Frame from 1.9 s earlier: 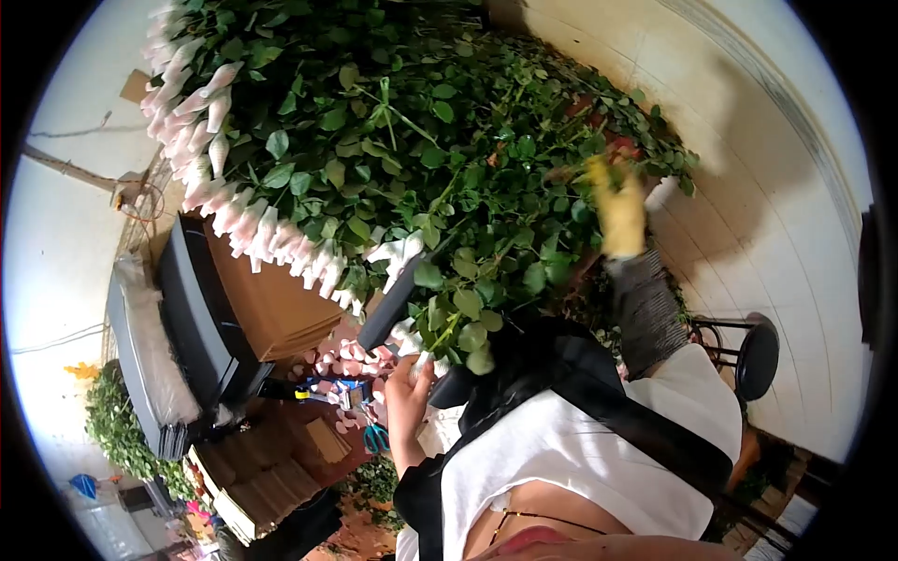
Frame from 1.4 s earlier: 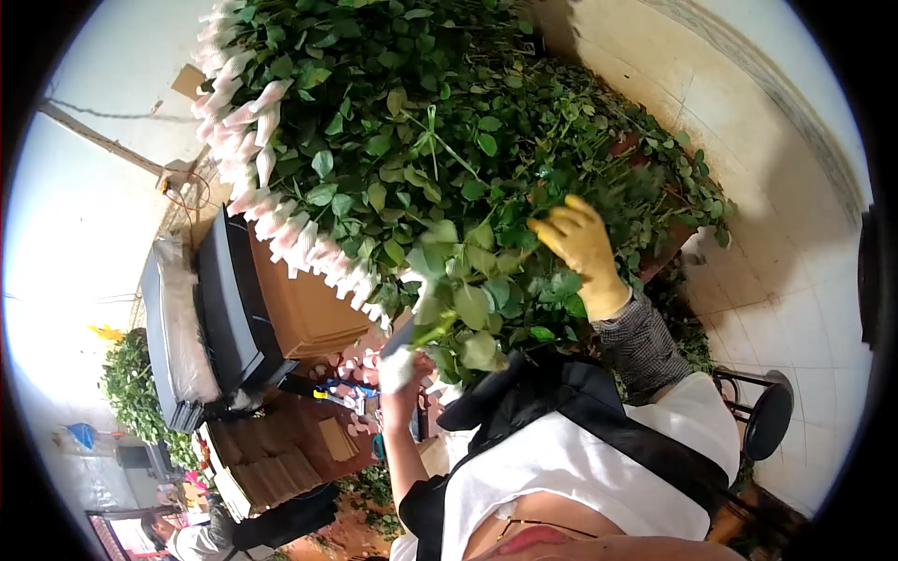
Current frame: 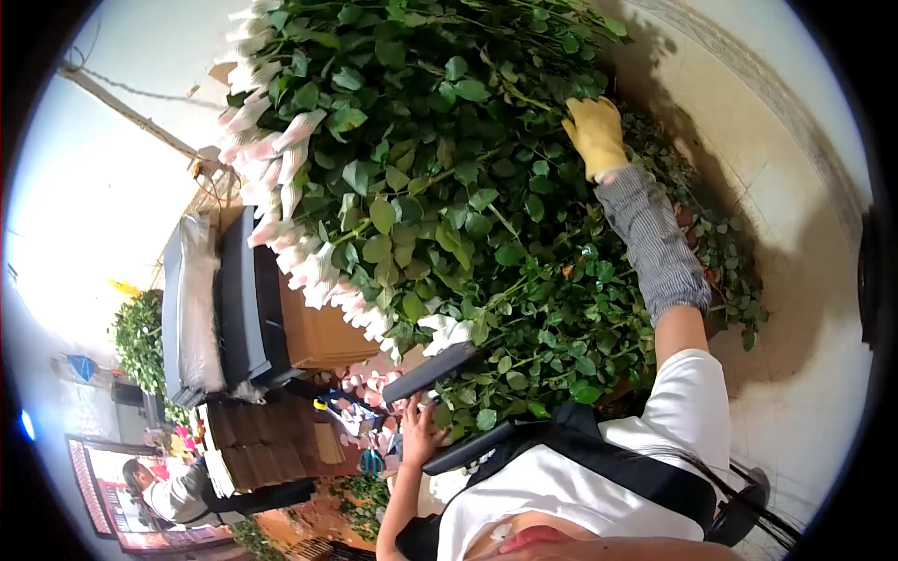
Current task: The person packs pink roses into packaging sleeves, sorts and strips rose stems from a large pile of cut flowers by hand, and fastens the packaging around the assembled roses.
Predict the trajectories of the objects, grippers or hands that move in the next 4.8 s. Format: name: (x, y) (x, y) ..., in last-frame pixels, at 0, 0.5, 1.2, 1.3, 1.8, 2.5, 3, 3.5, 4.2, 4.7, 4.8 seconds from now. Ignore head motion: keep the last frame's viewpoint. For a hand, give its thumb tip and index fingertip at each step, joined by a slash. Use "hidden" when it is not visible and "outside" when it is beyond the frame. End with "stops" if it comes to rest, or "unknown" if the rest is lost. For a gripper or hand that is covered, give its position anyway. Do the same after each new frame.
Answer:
long-stemmed pink rose: hidden hidden (539, 383) (539, 383) (539, 383) (539, 383) (497, 340) (411, 377) (496, 376) (456, 378) (456, 378)
long-stemmed pink rose: (470, 73) (415, 102) (481, 142) (483, 190) (458, 257) (440, 213) (503, 297) (435, 335) stops
white mesh bud sleeve: hidden hidden hidden hidden hidden hidden hidden (342, 396) (422, 394) (409, 401) (409, 401)
left hand: (447, 429)/(433, 404) (446, 427)/(434, 404) (445, 425)/(431, 405) (443, 425)/(429, 405) (445, 424)/(431, 408) (444, 424)/(430, 407) (445, 423)/(431, 408) (446, 424)/(430, 407) (445, 426)/(430, 406) (408, 434)/(406, 426) (412, 437)/(422, 437)
right hand: (569, 121)/(574, 111) (466, 99)/(461, 95) (546, 185)/(542, 157) (564, 257)/(551, 226) (536, 288)/(526, 257) (514, 228)/(494, 210) (515, 279)/(516, 270) (452, 351)/(440, 345) (519, 371)/(524, 360) (504, 371)/(488, 347) (425, 430)/(401, 413)

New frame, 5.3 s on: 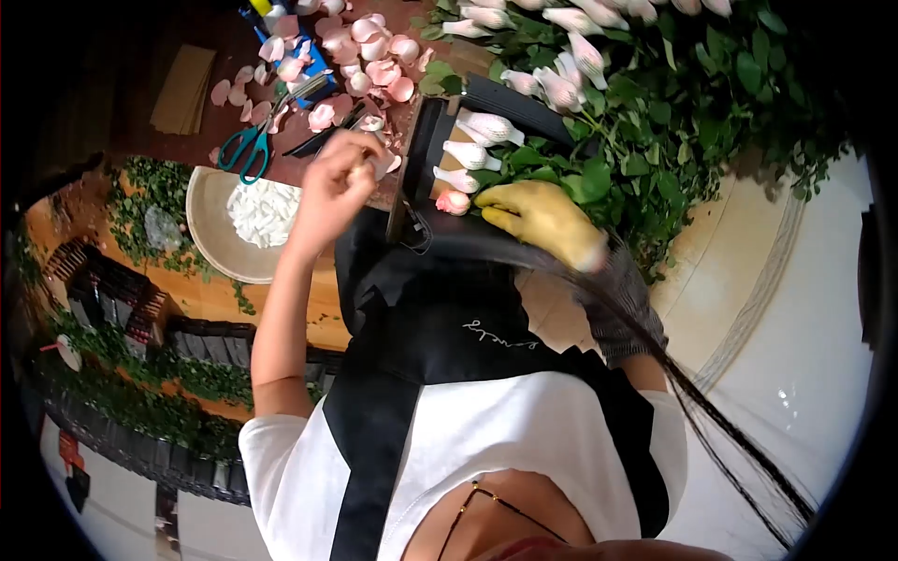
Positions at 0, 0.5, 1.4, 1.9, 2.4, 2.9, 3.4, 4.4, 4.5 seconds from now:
long-stemmed pink rose: (568, 199) (568, 199) (576, 201) (574, 198) (574, 198) (574, 198) (574, 198) (572, 216) (572, 217)
white mesh bud sleeve: (376, 163) (360, 160) (428, 141) (414, 151) (373, 162) (401, 176) hidden hidden hidden
white mesh bud sleeve: (456, 180) (375, 155) (425, 140) (409, 150) (370, 162) (399, 175) hidden hidden hidden
white mesh bud sleeve: (470, 156) (470, 156) (426, 141) (411, 151) (371, 162) (400, 176) hidden hidden hidden
white mesh bud sleeve: (492, 128) (492, 128) (492, 128) (492, 128) (492, 128) (430, 138) hidden hidden hidden
white mesh bud sleeve: (474, 136) (474, 136) (474, 136) (474, 136) (395, 138) (396, 174) hidden hidden hidden
left hand: (372, 161)/(363, 177) (367, 135)/(358, 149) (446, 142)/(426, 133) (423, 140)/(402, 147) (382, 145)/(376, 141) (416, 158)/(408, 155) (367, 182)/(360, 168) (526, 192)/(529, 166) (526, 198)/(532, 175)
right hand: (488, 216)/(482, 200) (490, 197)/(496, 185) (504, 161)/(515, 148) (507, 144)/(509, 123) (508, 139)/(516, 105) (517, 139)/(519, 105) (518, 170)/(520, 145) (537, 191)/(543, 171) (537, 195)/(542, 167)

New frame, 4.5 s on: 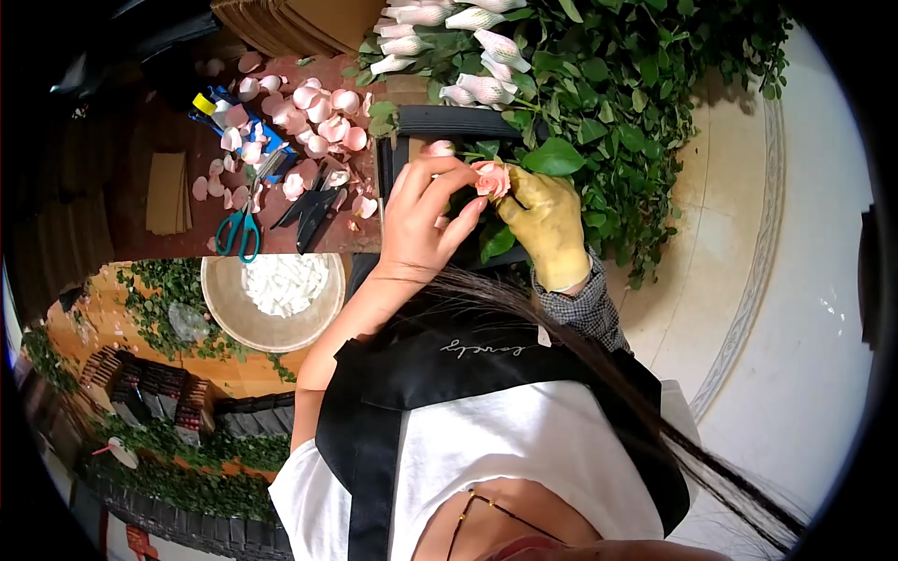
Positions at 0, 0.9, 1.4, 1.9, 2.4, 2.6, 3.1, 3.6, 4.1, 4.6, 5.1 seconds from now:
long-stemmed pink rose: (540, 203) (542, 205) (641, 211) hidden hidden hidden hidden hidden hidden hidden hidden
long-stemmed pink rose: hidden hidden hidden (645, 3) (628, 24) (629, 170) (577, 212) (552, 207) (559, 222) (531, 194) (538, 174)
white mesh bud sleeve: hidden hidden hidden hidden outside (566, 378) (477, 257) hidden hidden hidden hidden
left hand: (479, 201)/(473, 178) (435, 169)/(458, 166) (336, 343)/(322, 339) (396, 277)/(384, 265) (398, 282)/(384, 272) (454, 300)/(395, 239) (439, 265)/(453, 244) (384, 277)/(332, 238) (499, 251)/(484, 208) (442, 180)/(440, 150) (440, 164)/(410, 133)
right hand: (496, 194)/(491, 167) (513, 193)/(518, 182) (638, 168)/(643, 134) (677, 10)/outside (652, 34)/(642, 30) (648, 199)/(646, 186) (610, 235)/(600, 218) (594, 242)/(582, 218) (569, 230)/(562, 214) (496, 201)/(495, 181) (470, 168)/(477, 149)

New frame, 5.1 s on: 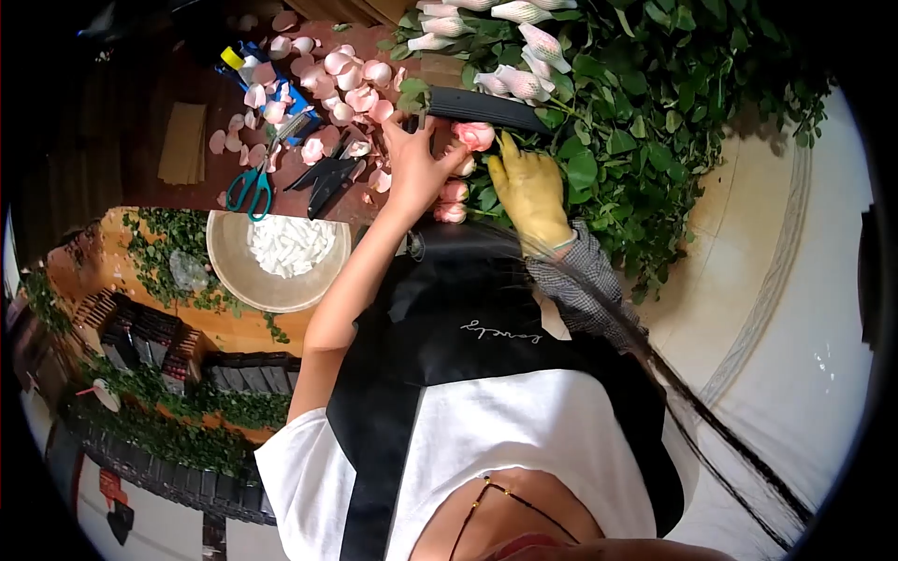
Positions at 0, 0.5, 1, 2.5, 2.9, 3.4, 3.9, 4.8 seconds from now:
black corrugated packaging sheet: (477, 175) (477, 175) (477, 175) (477, 175) (477, 175) (477, 175) (521, 287) (487, 199)
left hand: (465, 150)/(439, 114) (461, 163)/(440, 139) (408, 148)/(405, 138) (406, 149)/(414, 134) (404, 159)/(407, 144) (483, 200)/(482, 183) (453, 185)/(452, 172) (193, 153)/(157, 129)
right hand: (494, 159)/(504, 141) (491, 170)/(483, 145) (477, 163)/(472, 129) (476, 194)/(482, 171) (472, 192)/(479, 170) (483, 196)/(481, 180) (563, 334)/(533, 300) (475, 190)/(469, 137)

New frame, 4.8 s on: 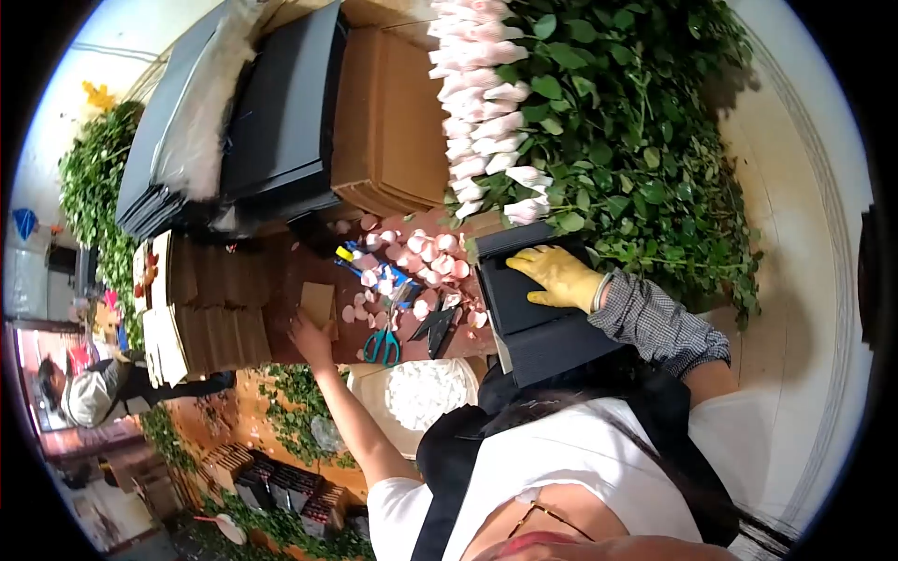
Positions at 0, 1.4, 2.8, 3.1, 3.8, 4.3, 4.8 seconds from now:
black corrugated packaging sheet: (540, 297) (558, 273) stops
small brown cardboard strip: (317, 304) (530, 282) (529, 275) (527, 267) stops
long-stemmed pink rose: hidden hidden (640, 156) (615, 274) (618, 272) (605, 292) (605, 292)
left hand: (330, 323)/(297, 305) (553, 331)/(540, 306) (542, 315)/(539, 308) (542, 316)/(542, 308) (537, 310)/(533, 288) (540, 312)/(536, 293) (548, 309)/(546, 290)
right hand: (532, 295)/(512, 261) (633, 215)/(630, 188) (675, 158)/(669, 142) (638, 276)/(618, 268) (640, 270)/(635, 267) (662, 133)/(654, 111) (663, 79)/(659, 69)

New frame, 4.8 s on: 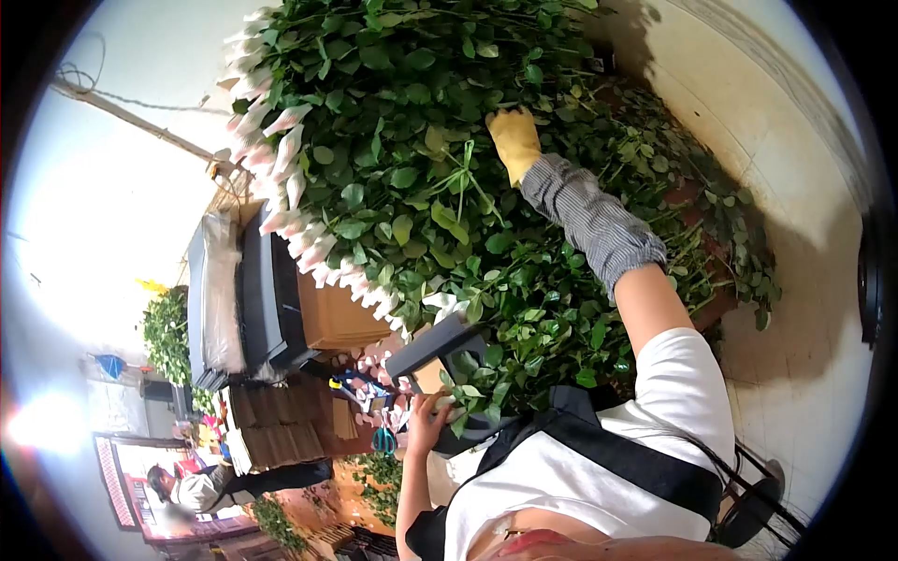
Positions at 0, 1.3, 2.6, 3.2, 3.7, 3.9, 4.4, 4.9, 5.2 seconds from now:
long-stemmed pink rose: (449, 119) (544, 316) (534, 348) stops
long-stemmed pink rose: hidden hidden (516, 247) (552, 251) (562, 255) stops
right hand: (500, 127)/(493, 118) (640, 268)/(628, 264) (546, 241)/(537, 222) (551, 250)/(544, 237) (606, 215)/(600, 231) (586, 250)/(588, 244) (570, 221)/(573, 207) (570, 185)/(564, 170) (571, 151)/(571, 142)

